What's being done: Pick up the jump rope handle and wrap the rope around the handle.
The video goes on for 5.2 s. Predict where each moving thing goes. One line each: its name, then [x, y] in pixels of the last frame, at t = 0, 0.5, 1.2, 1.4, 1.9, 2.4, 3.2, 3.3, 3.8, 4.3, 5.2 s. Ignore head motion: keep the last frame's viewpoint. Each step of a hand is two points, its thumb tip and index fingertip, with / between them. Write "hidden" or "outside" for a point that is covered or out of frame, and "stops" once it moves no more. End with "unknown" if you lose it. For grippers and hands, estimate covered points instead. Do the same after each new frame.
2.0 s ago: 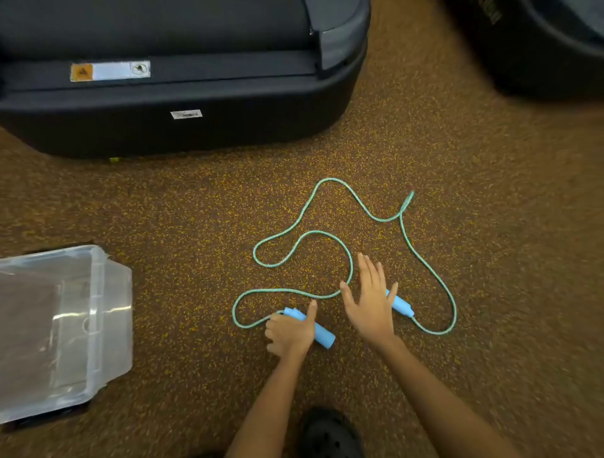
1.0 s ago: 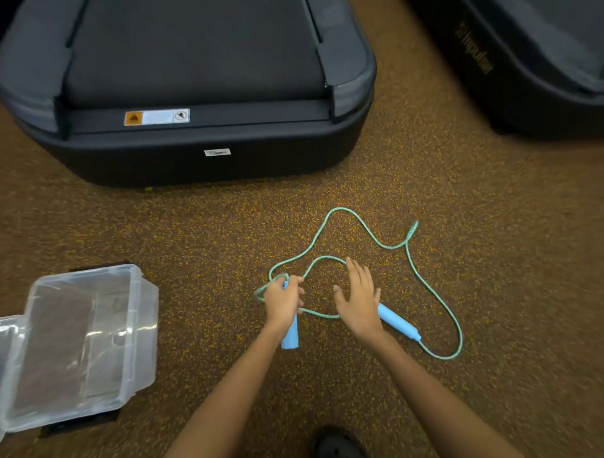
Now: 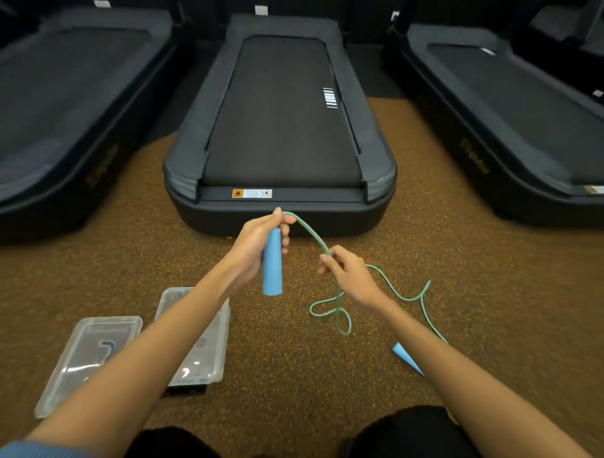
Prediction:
green jump rope with blue handles: [273, 257] [198, 239] [225, 263] [241, 258] [270, 279] [267, 304] [260, 271] [261, 267] [265, 269] [215, 252] [265, 270]
left hand: [283, 210]/[295, 223] [175, 191]/[184, 178] [222, 195]/[246, 197] [228, 192]/[248, 193] [275, 225]/[297, 234] [300, 242]/[324, 259] [255, 208]/[275, 215] [251, 205]/[272, 206] [266, 215]/[280, 211] [186, 207]/[202, 203] [260, 209]/[276, 222]
right hand: [323, 257]/[323, 268] [332, 232]/[330, 241] [329, 242]/[324, 247] [316, 269]/[311, 268] [302, 259]/[297, 261] [306, 239]/[309, 241] [302, 243]/[289, 233] [299, 248]/[285, 236] [285, 261]/[281, 254] [314, 268]/[307, 271] [297, 254]/[292, 259]

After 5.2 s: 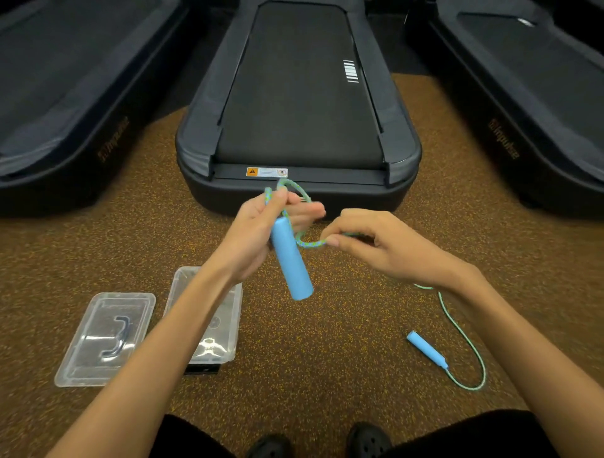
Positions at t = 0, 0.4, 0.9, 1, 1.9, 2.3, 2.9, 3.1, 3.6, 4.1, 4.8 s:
green jump rope with blue handles: [291, 255] [291, 276] [277, 283] [277, 284] [210, 223] [271, 260] [288, 290] [283, 293] [250, 288] [207, 243] [263, 264]
left hand: [285, 188]/[302, 202] [322, 210]/[340, 233] [318, 208]/[312, 235] [317, 206]/[317, 233] [163, 161]/[178, 170] [273, 190]/[293, 207] [323, 225]/[330, 262] [320, 226]/[329, 259] [295, 219]/[287, 246] [197, 161]/[202, 175] [272, 200]/[285, 218]
right hand: [326, 239]/[319, 244] [344, 214]/[339, 217] [329, 215]/[322, 217] [329, 215]/[321, 217] [315, 284]/[305, 285] [306, 268]/[304, 268] [314, 247]/[322, 242] [314, 243]/[322, 236] [321, 221]/[320, 224] [319, 245]/[312, 246] [288, 263]/[292, 262]

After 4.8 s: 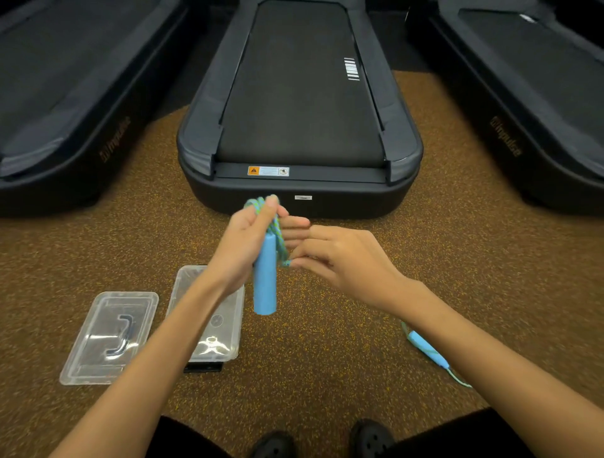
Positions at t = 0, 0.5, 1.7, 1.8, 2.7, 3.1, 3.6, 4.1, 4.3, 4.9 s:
green jump rope with blue handles: [266, 263] [278, 291] [251, 230] [239, 224] [284, 289] [277, 285] [252, 266] [229, 226] [228, 227] [270, 271]
left hand: [275, 199]/[287, 217] [314, 219]/[328, 255] [212, 161]/[234, 176] [188, 160]/[213, 174] [312, 220]/[333, 253] [312, 224]/[315, 248] [264, 185]/[275, 207] [194, 156]/[207, 171] [193, 158]/[213, 170] [296, 215]/[303, 235]
right hand: [291, 261]/[294, 260] [308, 237]/[318, 229] [301, 256]/[290, 249] [302, 260]/[290, 250] [319, 228]/[319, 227] [328, 220]/[322, 217] [331, 224]/[324, 224] [309, 260]/[297, 251] [306, 266]/[293, 260] [306, 250]/[305, 249]

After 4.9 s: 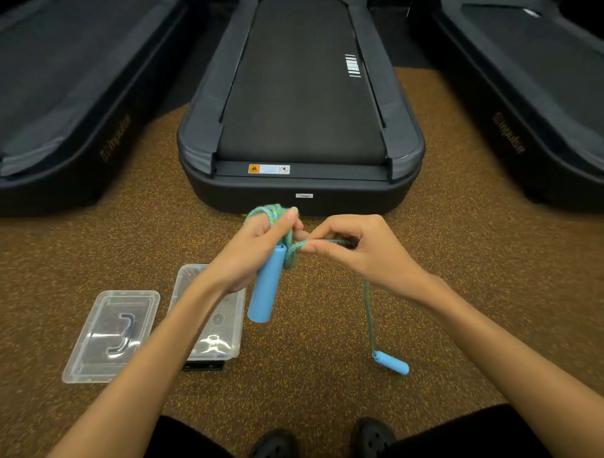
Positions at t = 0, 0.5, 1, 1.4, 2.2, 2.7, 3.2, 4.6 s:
green jump rope with blue handles: [270, 270] [284, 288] [276, 276] [257, 250] [236, 220] [267, 260] [286, 282] [265, 228]
left hand: [296, 213]/[304, 233] [320, 225]/[330, 259] [311, 210]/[312, 234] [257, 169]/[266, 193] [203, 160]/[221, 172] [284, 207]/[293, 225] [325, 229]/[342, 250] [252, 167]/[265, 171]
right hand: [306, 248]/[306, 248] [319, 230]/[326, 228] [331, 216]/[324, 212] [330, 229]/[320, 231] [312, 263]/[303, 267] [316, 241]/[311, 238] [333, 217]/[334, 218] [305, 254]/[295, 248]

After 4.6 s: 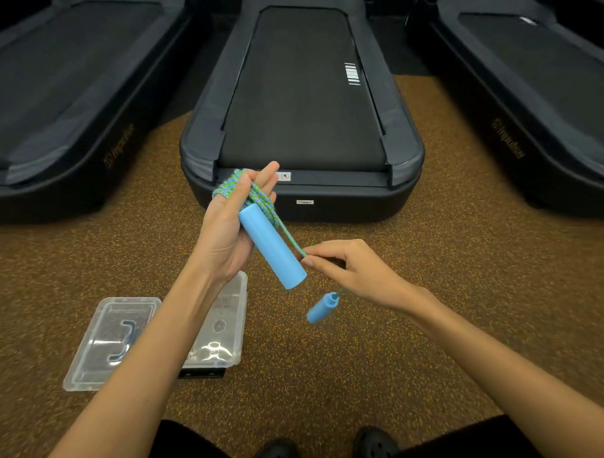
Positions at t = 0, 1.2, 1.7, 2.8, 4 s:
green jump rope with blue handles: [265, 236] [279, 276] [272, 253] [290, 278] [307, 270]
left hand: [253, 176]/[265, 180] [314, 220]/[322, 234] [271, 185]/[290, 195] [327, 244]/[329, 270] [321, 258]/[326, 257]
right hand: [305, 261]/[295, 255] [334, 226]/[325, 228] [311, 259]/[298, 256] [324, 258]/[337, 246] [315, 262]/[313, 252]

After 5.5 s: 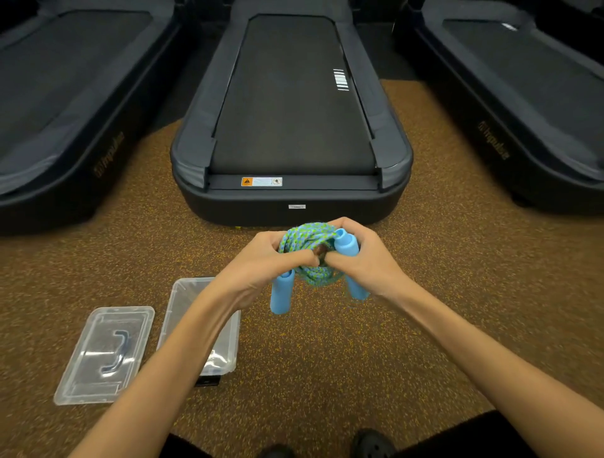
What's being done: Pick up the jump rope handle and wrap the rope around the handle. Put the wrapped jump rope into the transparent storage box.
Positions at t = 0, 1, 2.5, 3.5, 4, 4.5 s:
green jump rope with blue handles: [313, 258] [311, 261] [167, 229] [201, 310] [212, 323] [214, 324]
left hand: [323, 266]/[324, 252] [319, 261]/[326, 250] [152, 201]/[149, 199] [200, 299]/[198, 296] [208, 315]/[208, 311] [209, 317]/[205, 309]
right hand: [323, 259]/[318, 242] [322, 264]/[319, 256] [165, 201]/[171, 195] [205, 299]/[209, 291] [217, 317]/[222, 308] [217, 319]/[222, 311]

